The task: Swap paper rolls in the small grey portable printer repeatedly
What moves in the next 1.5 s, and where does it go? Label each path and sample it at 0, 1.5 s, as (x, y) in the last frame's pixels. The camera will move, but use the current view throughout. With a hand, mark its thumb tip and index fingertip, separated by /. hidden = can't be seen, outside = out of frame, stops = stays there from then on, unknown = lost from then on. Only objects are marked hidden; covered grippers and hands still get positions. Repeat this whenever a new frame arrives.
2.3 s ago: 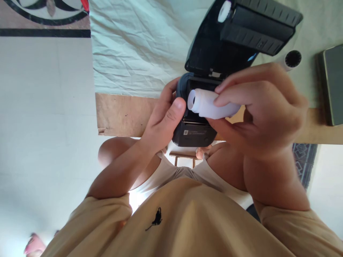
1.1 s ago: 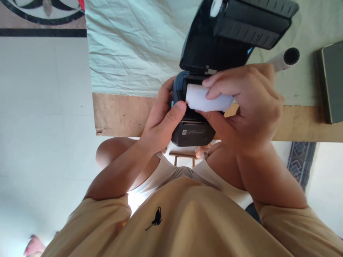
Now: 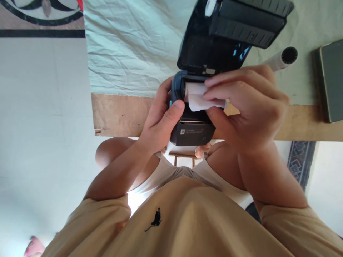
white paper roll with narrow core: (204, 95) (201, 127)
right hand: (212, 101)/(206, 100) (236, 99)/(233, 103)

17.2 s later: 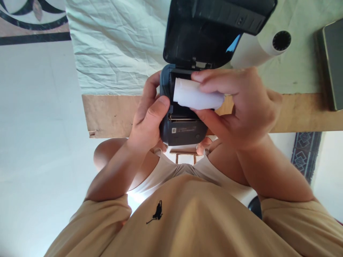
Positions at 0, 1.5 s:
white paper roll with narrow core: (198, 95) (192, 108)
left hand: (164, 88)/(173, 81) (175, 103)/(179, 82)
right hand: (198, 103)/(198, 91) (198, 122)/(202, 124)

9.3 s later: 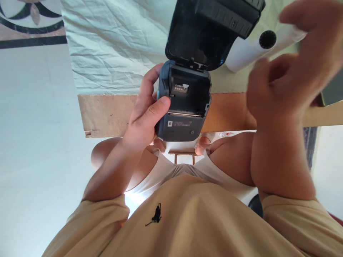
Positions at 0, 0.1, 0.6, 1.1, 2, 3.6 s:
white paper roll with wide black core: (253, 49) (252, 46) (246, 65) (239, 70) (231, 70) (200, 92)
left hand: (167, 96)/(170, 68) (162, 97)/(171, 68) (166, 97)/(173, 69) (163, 98)/(172, 69) (162, 99)/(172, 69) (163, 110)/(167, 69)

